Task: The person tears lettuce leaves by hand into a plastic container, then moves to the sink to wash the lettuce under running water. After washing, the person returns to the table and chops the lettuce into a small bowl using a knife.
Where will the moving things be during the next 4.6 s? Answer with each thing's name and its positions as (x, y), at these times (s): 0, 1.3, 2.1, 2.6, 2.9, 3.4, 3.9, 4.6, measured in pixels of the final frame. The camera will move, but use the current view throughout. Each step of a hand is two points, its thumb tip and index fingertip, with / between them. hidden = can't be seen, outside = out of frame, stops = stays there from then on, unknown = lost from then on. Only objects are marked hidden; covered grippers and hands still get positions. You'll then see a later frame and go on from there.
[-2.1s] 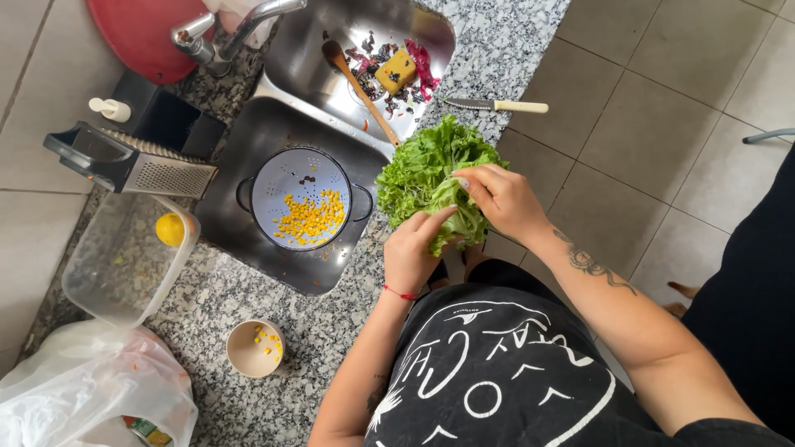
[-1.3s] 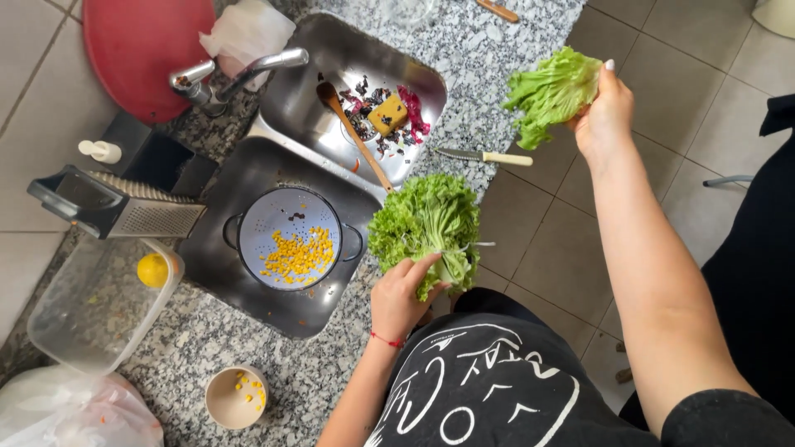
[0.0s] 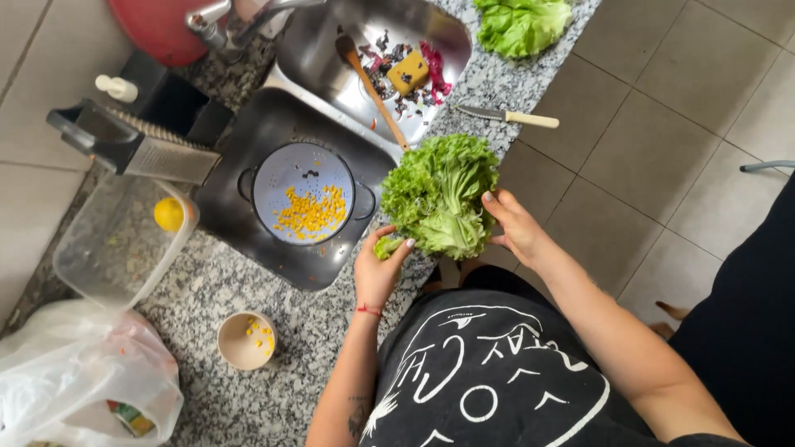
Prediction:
head of green lettuce: (441, 195) (85, 252) (116, 270) stops
bunch of loose lettuce leaves: (522, 22) (522, 22) (522, 22) (512, 17) (511, 18) outside outside outside
small lettuce piece: (388, 246) (55, 335) (407, 58) outside outside outside outside outside
knife with cream handle: (508, 117) (508, 117) outside outside stops
left hand: (413, 243)/(393, 228) (69, 308)/(30, 318) (432, 45)/(424, 45) outside outside outside outside outside
right hand: (483, 188)/(493, 187) (136, 241)/(121, 199) outside outside outside outside outside outside

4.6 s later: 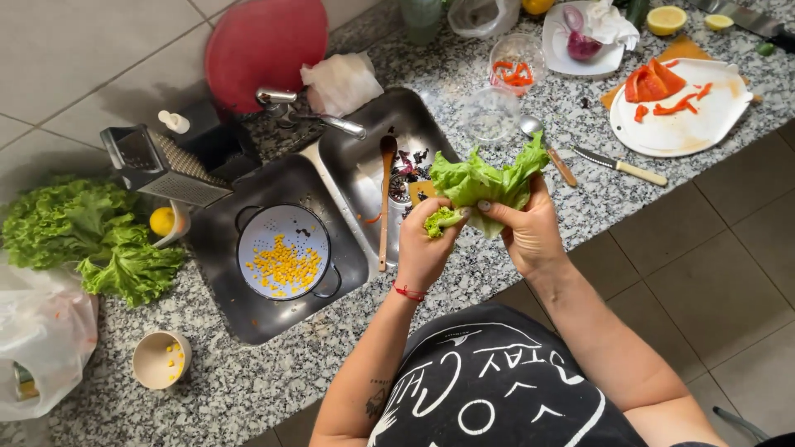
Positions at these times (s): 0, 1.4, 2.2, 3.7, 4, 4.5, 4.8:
bunch of loose lettuce leaves: (487, 183) (467, 138) (377, 161) (368, 160) (373, 153) (381, 154) (370, 169)
small lettuce piece: (441, 221) (425, 206) (287, 97) hidden hidden (246, 115) (249, 116)
chrome faucet lever: (277, 96) (277, 96) (267, 94) (270, 91) (269, 90) stops
left hand: (471, 214)/(459, 209) (447, 214)/(435, 178) (265, 88)/(266, 74) (272, 93)/(264, 75) (272, 92)/(264, 75) (267, 88)/(264, 75) (267, 86)/(264, 74)
right hand: (480, 201)/(509, 167) (463, 167)/(463, 111) (377, 142)/(367, 131) (377, 138)/(366, 139) (383, 139)/(367, 141) (369, 139)/(371, 136) (357, 141)/(365, 132)

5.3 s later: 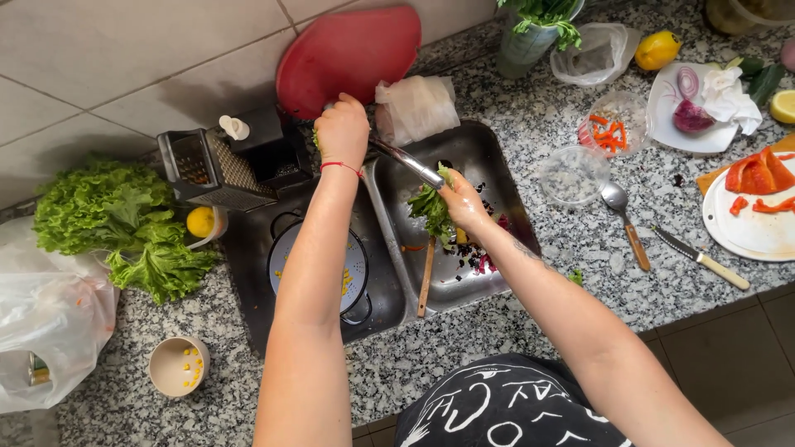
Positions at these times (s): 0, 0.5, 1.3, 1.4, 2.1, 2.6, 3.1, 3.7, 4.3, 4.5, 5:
bunch of loose lettuce leaves: (432, 205) (435, 210) (447, 204) (445, 198) (450, 191) (451, 198) (459, 206) (460, 202) (460, 208) (458, 207) (429, 215)
small lettuce piece: (317, 137) (367, 172) (400, 204) (401, 204) (411, 199) (406, 203) (402, 207) (404, 207) (411, 210) (405, 204) (409, 211)
left hand: (345, 112)/(345, 95) (369, 170)/(368, 156) (415, 207)/(418, 198) (417, 209)/(422, 190) (429, 205)/(428, 191) (423, 204)/(427, 196) (419, 212)/(428, 187) (419, 215)/(423, 198) (435, 211)/(433, 193) (426, 206)/(424, 194) (425, 213)/(422, 198)
right hand: (443, 188)/(436, 180) (427, 205)/(431, 181) (441, 204)/(444, 187) (435, 205)/(437, 189) (439, 201)/(444, 182) (448, 189)/(447, 174) (464, 207)/(454, 186) (468, 180)/(461, 169) (466, 184)/(456, 174) (457, 183)/(450, 172) (422, 180)/(415, 173)

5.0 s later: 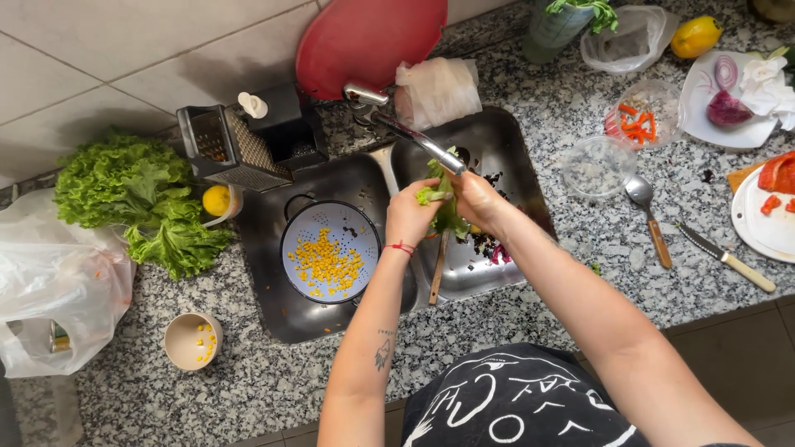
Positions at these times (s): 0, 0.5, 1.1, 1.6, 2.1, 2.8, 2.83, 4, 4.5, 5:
bunch of loose lettuce leaves: (446, 201) (461, 208) (456, 187) (458, 180) (434, 196) (436, 200) (435, 200) (444, 195) (468, 233) (460, 262)
small lettuce piece: (426, 196) (425, 187) (411, 194) (396, 194) (382, 204) (386, 208) (386, 206) (416, 188) (442, 225) hidden
left hand: (442, 198)/(439, 184) (441, 199)/(440, 199) (433, 205)/(434, 183) (411, 171)/(412, 165) (404, 196)/(398, 188) (410, 211)/(401, 196) (409, 210)/(400, 192) (438, 199)/(430, 187) (470, 241)/(461, 219) (434, 264)/(431, 253)
right hand: (440, 165)/(433, 157) (457, 161)/(451, 177) (465, 162)/(459, 161) (481, 152)/(467, 155) (462, 179)/(457, 176) (441, 185)/(440, 179) (442, 185)/(441, 179) (445, 206)/(442, 188) (481, 235)/(472, 225) (533, 254)/(526, 241)

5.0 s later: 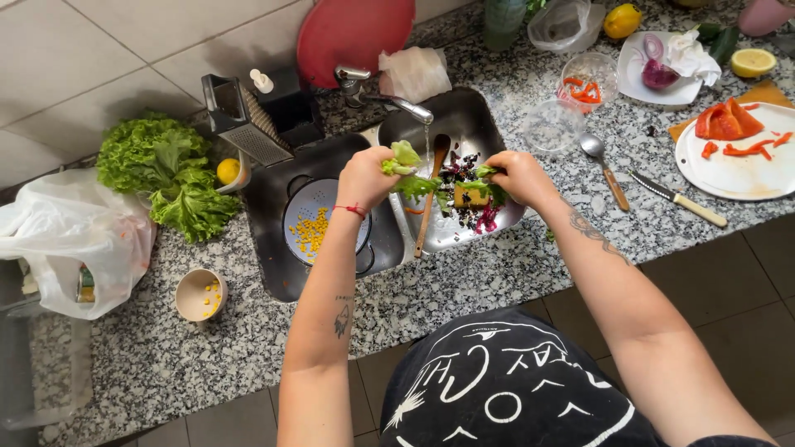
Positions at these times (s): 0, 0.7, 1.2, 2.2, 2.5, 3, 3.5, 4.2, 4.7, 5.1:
bunch of loose lettuce leaves: (429, 183) (451, 181) (458, 174) (450, 169) (448, 165) (440, 169) (433, 174) (406, 162) (387, 161) (391, 164)
left hand: (403, 173)/(401, 166) (449, 185)/(445, 169) (437, 199)/(439, 182) (425, 192)/(435, 181) (419, 198)/(429, 186) (430, 174)/(434, 149) (445, 154)/(434, 152) (398, 128)/(391, 140) (383, 121)/(388, 155) (376, 131)/(393, 137)
right hand: (492, 179)/(486, 169) (446, 172)/(439, 157) (460, 153)/(459, 138) (465, 120)/(469, 115) (483, 117)/(487, 110) (432, 173)/(434, 144) (418, 163)/(425, 139) (418, 175)/(442, 154) (415, 192)/(415, 172) (412, 197)/(413, 180)

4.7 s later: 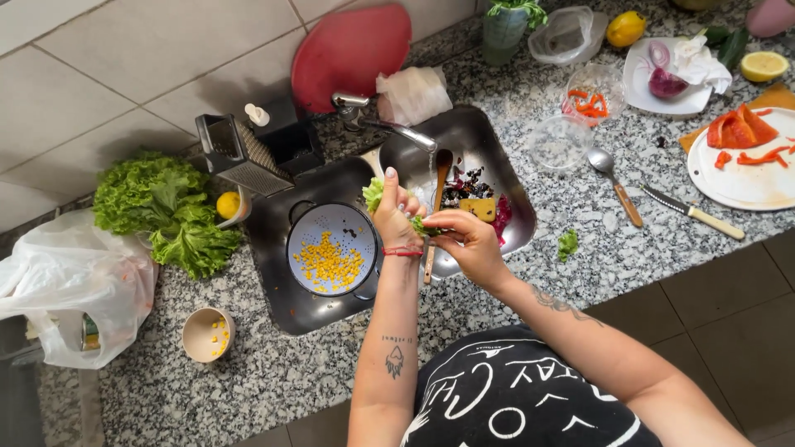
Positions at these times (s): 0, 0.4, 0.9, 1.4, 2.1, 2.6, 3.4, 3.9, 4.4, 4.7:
bunch of loose lettuce leaves: (397, 209) (401, 211) (405, 206) (414, 213) (409, 144) (412, 149) (376, 122) (378, 243) (371, 296) (366, 296)
knife with cream handle: (692, 212) (692, 212) (692, 212) (692, 212) (692, 212) (692, 212) (692, 212) (695, 208) (567, 260) (581, 275)
left hand: (391, 167)/(398, 201) (383, 176)/(401, 180) (405, 176)/(420, 193) (440, 189)/(425, 197) (427, 112)/(434, 158) (428, 123)/(434, 162) (371, 122)/(377, 88) (390, 224)/(376, 212) (380, 273)/(378, 271) (344, 286)/(370, 275)
right hand: (428, 239)/(428, 219) (426, 246)/(426, 230) (428, 228)/(425, 217) (446, 212)/(465, 185) (566, 296)/(566, 289) (592, 288)/(591, 282) (540, 241)/(537, 223) (717, 226)/(728, 205) (592, 272)/(580, 259) (605, 289)/(596, 276)

